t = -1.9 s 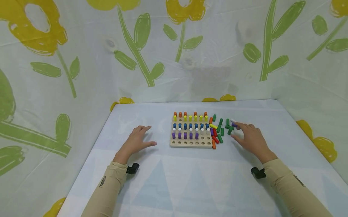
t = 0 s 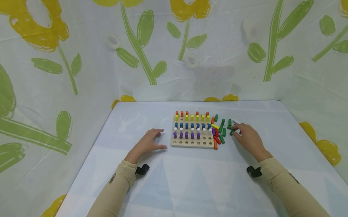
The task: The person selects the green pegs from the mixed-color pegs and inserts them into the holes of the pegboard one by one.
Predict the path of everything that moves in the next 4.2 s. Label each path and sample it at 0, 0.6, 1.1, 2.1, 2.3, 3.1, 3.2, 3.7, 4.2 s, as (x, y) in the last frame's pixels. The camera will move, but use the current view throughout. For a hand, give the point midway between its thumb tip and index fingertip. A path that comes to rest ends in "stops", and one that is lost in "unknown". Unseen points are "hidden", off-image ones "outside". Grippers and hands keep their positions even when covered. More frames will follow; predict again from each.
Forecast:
green wooden peg: (232, 132) (232, 132) (231, 133) (229, 134) (228, 134) (224, 135) (223, 135) (218, 137) (214, 138)
left hand: (164, 139) (167, 139) (169, 138) stops
right hand: (233, 132) (233, 132) (233, 132) (228, 133) (227, 133) (222, 134) (222, 135) (217, 137) (213, 137)

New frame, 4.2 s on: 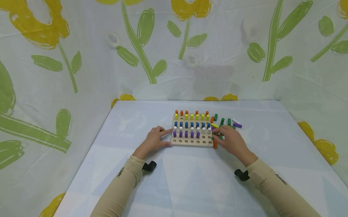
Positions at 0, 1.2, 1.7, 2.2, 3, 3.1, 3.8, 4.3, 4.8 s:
green wooden peg: (214, 137) (203, 138) (198, 139) (193, 139) (186, 140) (185, 140) (179, 140) (176, 139) (175, 139)
right hand: (212, 136) (202, 138) (196, 139) (192, 139) (184, 140) (183, 139) (176, 139) (173, 139) (172, 138)

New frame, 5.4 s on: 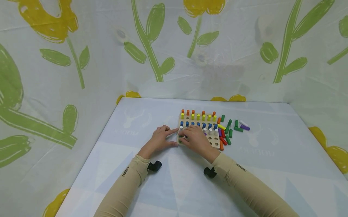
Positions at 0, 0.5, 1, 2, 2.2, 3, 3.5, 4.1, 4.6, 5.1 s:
right hand: (178, 138) (178, 139) (181, 140) (186, 141) (187, 141) (194, 141) (198, 141) (203, 141) (207, 141) (211, 140)

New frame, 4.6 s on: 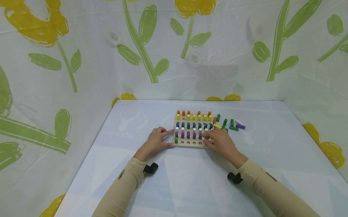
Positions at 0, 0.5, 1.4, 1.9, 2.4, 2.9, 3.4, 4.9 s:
right hand: (202, 141) (206, 140) (217, 140) (220, 141) (222, 140) (223, 139) (225, 135) (225, 140)

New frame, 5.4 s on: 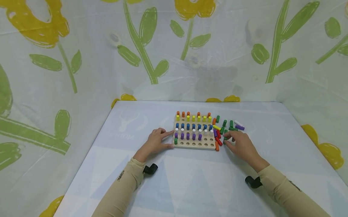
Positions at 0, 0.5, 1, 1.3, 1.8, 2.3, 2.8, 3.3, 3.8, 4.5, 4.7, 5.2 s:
green wooden peg: (225, 140) (224, 141) (221, 140) (219, 140) (216, 141) (212, 142) (208, 141) (205, 141) (202, 141) (197, 141) (196, 141) (194, 140)
right hand: (224, 140) (222, 140) (220, 140) (217, 141) (214, 141) (209, 141) (207, 142) (203, 142) (200, 142) (195, 142) (194, 142) (191, 142)

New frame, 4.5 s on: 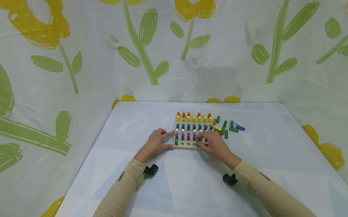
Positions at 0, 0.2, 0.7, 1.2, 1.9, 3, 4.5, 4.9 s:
green wooden peg: (198, 141) (197, 141) (195, 141) (191, 141) (186, 142) (182, 142) stops
right hand: (195, 142) (194, 142) (191, 142) (188, 142) (183, 143) (181, 142) (188, 144) (191, 143)

